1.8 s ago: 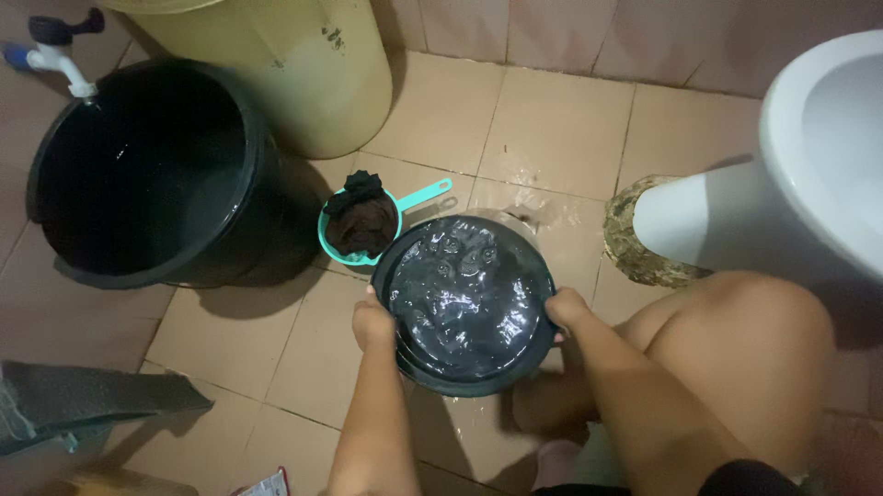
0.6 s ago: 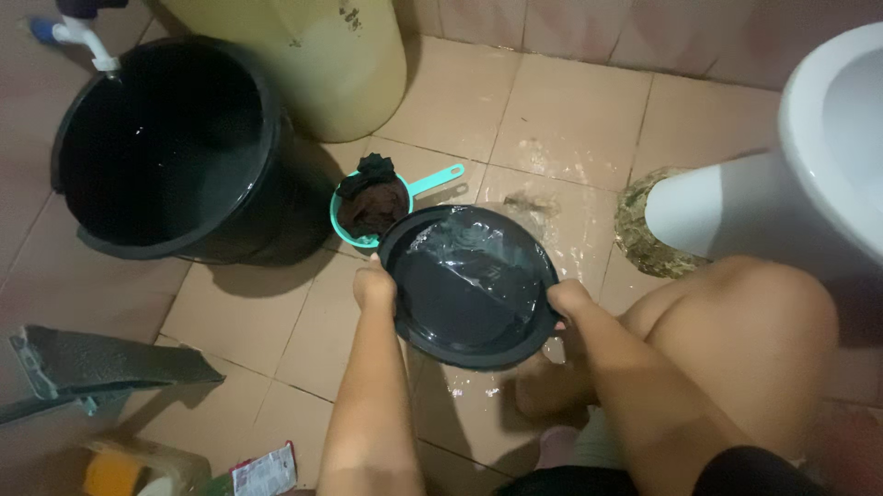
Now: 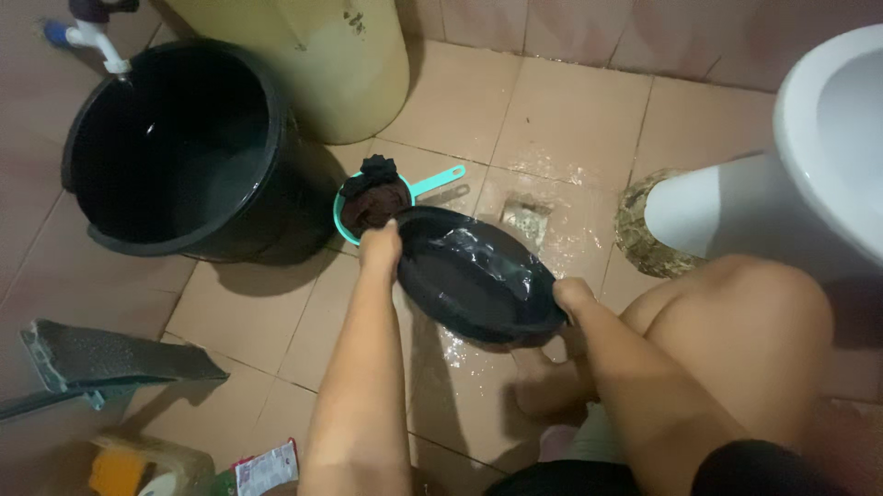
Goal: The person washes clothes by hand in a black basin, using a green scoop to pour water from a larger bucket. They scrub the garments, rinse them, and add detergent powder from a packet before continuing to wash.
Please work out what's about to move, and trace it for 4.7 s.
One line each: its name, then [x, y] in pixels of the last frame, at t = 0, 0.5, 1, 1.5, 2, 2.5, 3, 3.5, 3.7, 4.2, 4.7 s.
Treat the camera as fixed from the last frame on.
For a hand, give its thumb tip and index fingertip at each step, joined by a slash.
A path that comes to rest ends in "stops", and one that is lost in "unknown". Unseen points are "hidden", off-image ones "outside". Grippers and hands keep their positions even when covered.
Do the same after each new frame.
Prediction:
black plastic basin: [476, 276] [514, 242] [359, 342] [347, 364] [351, 338] [332, 337] stops
green water scoop: [375, 207] [375, 207] [375, 207] [350, 204] [323, 222] [241, 302] [384, 144] [372, 114] [374, 121] [318, 176] [318, 160]
black garment: [374, 172] [374, 172] [374, 172] [374, 172] [392, 178] [418, 194] [418, 194] [418, 194] [400, 189] [272, 280] [342, 309]
dark brown garment: [375, 208] [375, 208] [375, 208] [367, 211] [364, 221] [333, 342] [315, 313] [315, 313] [315, 313] hidden hidden
left hand: [395, 220]/[386, 233] [476, 145]/[444, 169] [266, 355]/[268, 371] [282, 423]/[285, 428] [327, 402]/[315, 415] [299, 353]/[311, 346] [373, 260]/[373, 244] [424, 215]/[421, 212] [374, 188]/[374, 187] [167, 237]/[168, 244] [205, 188]/[204, 187]
right hand: [558, 294]/[554, 300] [554, 300]/[550, 301] [463, 327]/[459, 324] [434, 198]/[432, 173] [421, 254]/[425, 254] [390, 306]/[387, 296] [436, 221]/[444, 218] [438, 209]/[446, 203] [435, 211]/[446, 208] [398, 244]/[411, 228] [425, 228]/[435, 201]

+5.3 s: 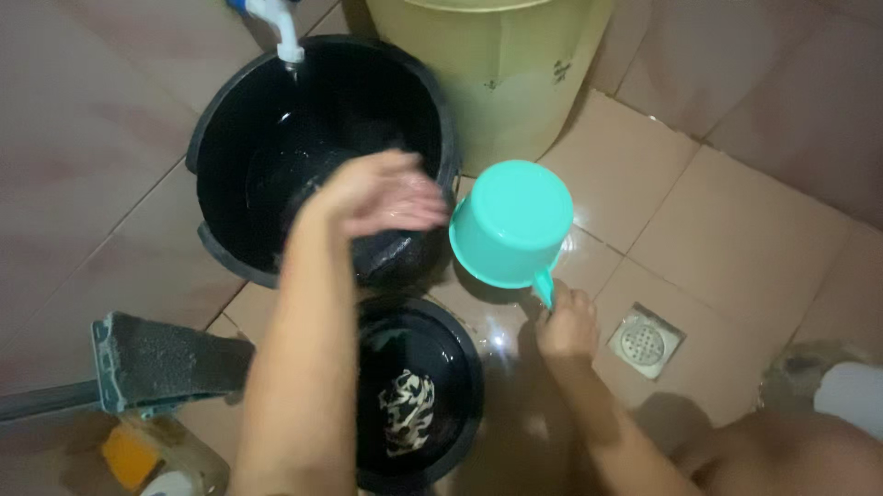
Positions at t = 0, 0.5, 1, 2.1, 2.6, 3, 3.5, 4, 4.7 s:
green water scoop: [512, 225] [509, 228] [535, 212] [315, 174] [269, 190] [314, 306] [470, 412] [481, 396] [475, 339]
black and cream patterned garment: [408, 411] [408, 411] [408, 411] [408, 411] [408, 411] [408, 411] [408, 411] [408, 411] [388, 426]
left hand: [407, 160]/[431, 194] [370, 191]/[354, 195] [524, 161]/[532, 169] [413, 396]/[377, 356] [398, 392]/[372, 367] [387, 389]/[368, 375] [427, 434]/[400, 388] [400, 378]/[387, 367] [410, 367]/[384, 349]
right hand: [546, 310]/[554, 277] [552, 315]/[555, 282] [548, 302]/[561, 276] [342, 188]/[358, 206] [302, 228]/[329, 253] [410, 380]/[440, 408] outside [538, 477]/[548, 467] [533, 443]/[539, 406]

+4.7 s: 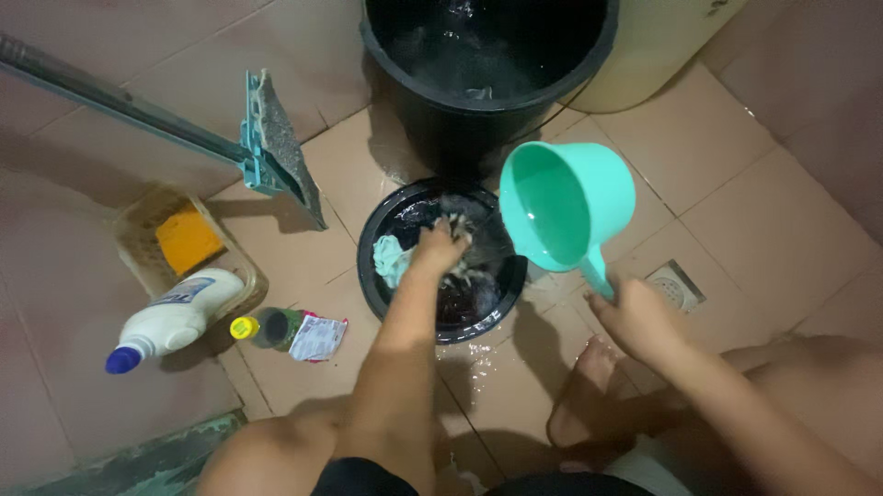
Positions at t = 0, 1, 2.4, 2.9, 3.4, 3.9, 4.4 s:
green water scoop: [566, 205] [519, 77] [509, 28] [511, 24] outside [360, 164] [501, 191]
black and cream patterned garment: [464, 255] [473, 239] stops
left hand: [471, 233]/[444, 215] [443, 205]/[442, 226] [458, 160]/[458, 169] [468, 142]/[454, 169] [457, 97]/[472, 121] [400, 217]/[400, 232] [452, 251]/[457, 262]
right hand: [590, 298]/[599, 277] [552, 225]/[566, 189] [568, 148]/[578, 121] [556, 155]/[562, 123] [468, 144]/[453, 132] [413, 282]/[401, 250] [492, 296]/[488, 278]

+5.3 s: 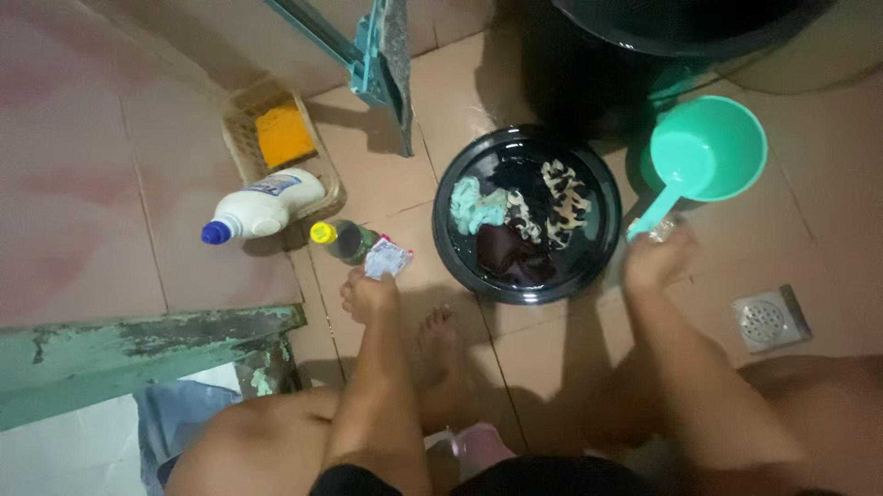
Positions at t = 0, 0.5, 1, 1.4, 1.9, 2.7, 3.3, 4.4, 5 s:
pink and white detergent packet: [386, 259] [471, 237] [592, 195] [613, 177] [566, 121] [629, 187] [565, 138] [598, 160] [544, 166]
left hand: [384, 280]/[358, 271] [448, 226]/[446, 226] [452, 195]/[459, 192] [449, 226]/[450, 221] [447, 229]/[447, 223] [452, 226]/[451, 220] [443, 229]/[444, 224] [456, 212]/[458, 204] [516, 189]/[512, 182]
right hand: [645, 237]/[673, 222] [519, 256]/[525, 241] [598, 204]/[618, 177] [611, 188]/[632, 167] [580, 139]/[613, 101] [631, 201]/[652, 186] [576, 152]/[598, 124] [603, 175]/[624, 160] [549, 185]/[535, 179]

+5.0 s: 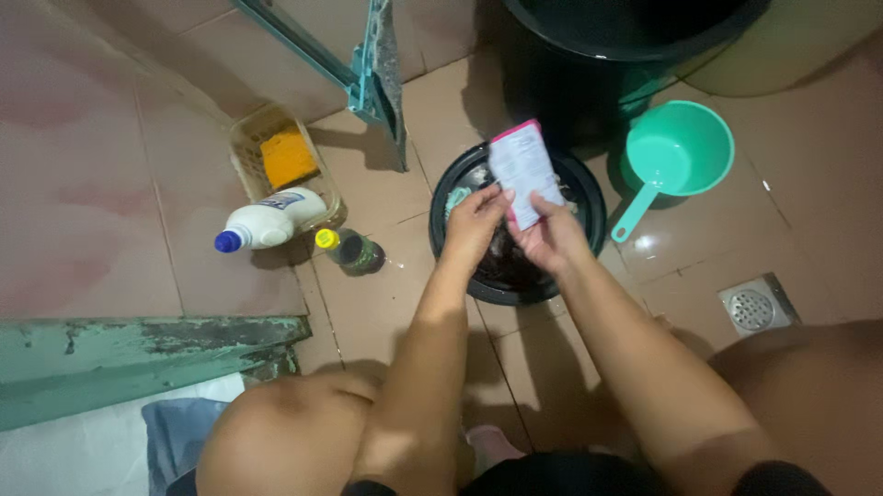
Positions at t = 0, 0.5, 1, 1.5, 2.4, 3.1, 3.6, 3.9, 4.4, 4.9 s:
dark brown garment: [508, 259] [508, 259] [508, 259] [508, 259] hidden [552, 247] [557, 253] [562, 260] stops
light mint garment: [458, 201] [458, 201] [458, 201] [458, 201] [472, 218] [488, 255] [507, 219] [519, 220] [533, 286] [535, 247]
pink and white detergent packet: [524, 172] [387, 216] [390, 256] stops
left hand: [501, 196]/[497, 191] [403, 239]/[401, 234] [411, 275]/[411, 277] [463, 233]/[461, 226] [474, 224]/[468, 226] [480, 273]/[477, 272] [509, 183]/[515, 175] [458, 176]/[487, 186] [510, 200]/[528, 219] [504, 196]/[513, 206]
right hand: [532, 192]/[519, 188] [478, 237]/[482, 230] [558, 242]/[556, 239] [562, 229]/[560, 229] [498, 268]/[493, 260] [527, 277]/[523, 281] [512, 232]/[505, 228] [558, 168]/[542, 182] [526, 198]/[528, 223] [559, 206]/[558, 215]

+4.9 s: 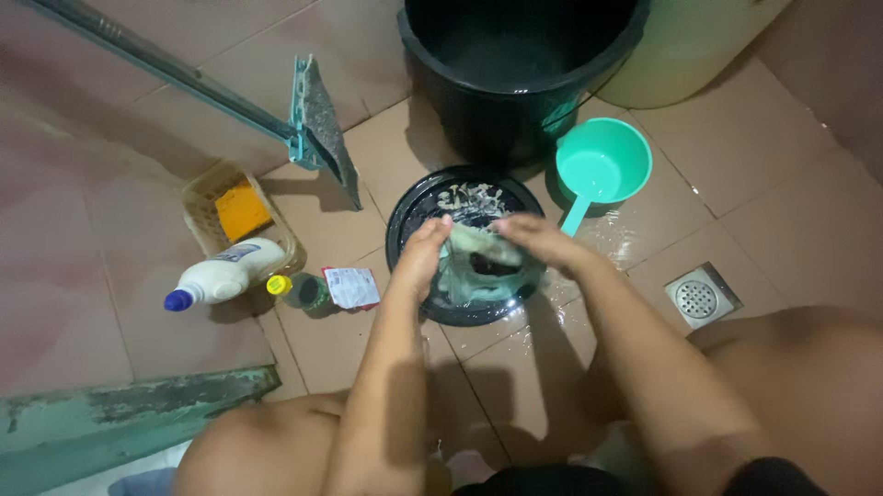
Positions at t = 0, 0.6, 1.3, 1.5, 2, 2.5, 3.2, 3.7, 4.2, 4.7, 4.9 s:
light mint garment: [483, 265] [475, 258] [494, 282] [509, 283] [494, 296] [484, 261] [530, 269] [489, 267] [515, 272] [466, 260] [469, 274]
left hand: [449, 220]/[461, 229] [431, 202]/[448, 216] [488, 249]/[501, 250] [491, 250]/[501, 249] [484, 237]/[500, 244] [456, 219]/[460, 224] [477, 232]/[490, 247] [482, 224]/[500, 227] [467, 219]/[486, 228] [442, 263]/[443, 262] [462, 302]/[462, 300]
right hand: [500, 223]/[502, 232] [482, 225]/[483, 224] [499, 225]/[497, 219] [500, 218]/[493, 220] [487, 238]/[489, 223] [497, 222]/[494, 222] [472, 234]/[473, 253] [481, 212]/[479, 219] [493, 209]/[492, 218] [495, 258]/[489, 254] [499, 300]/[495, 297]

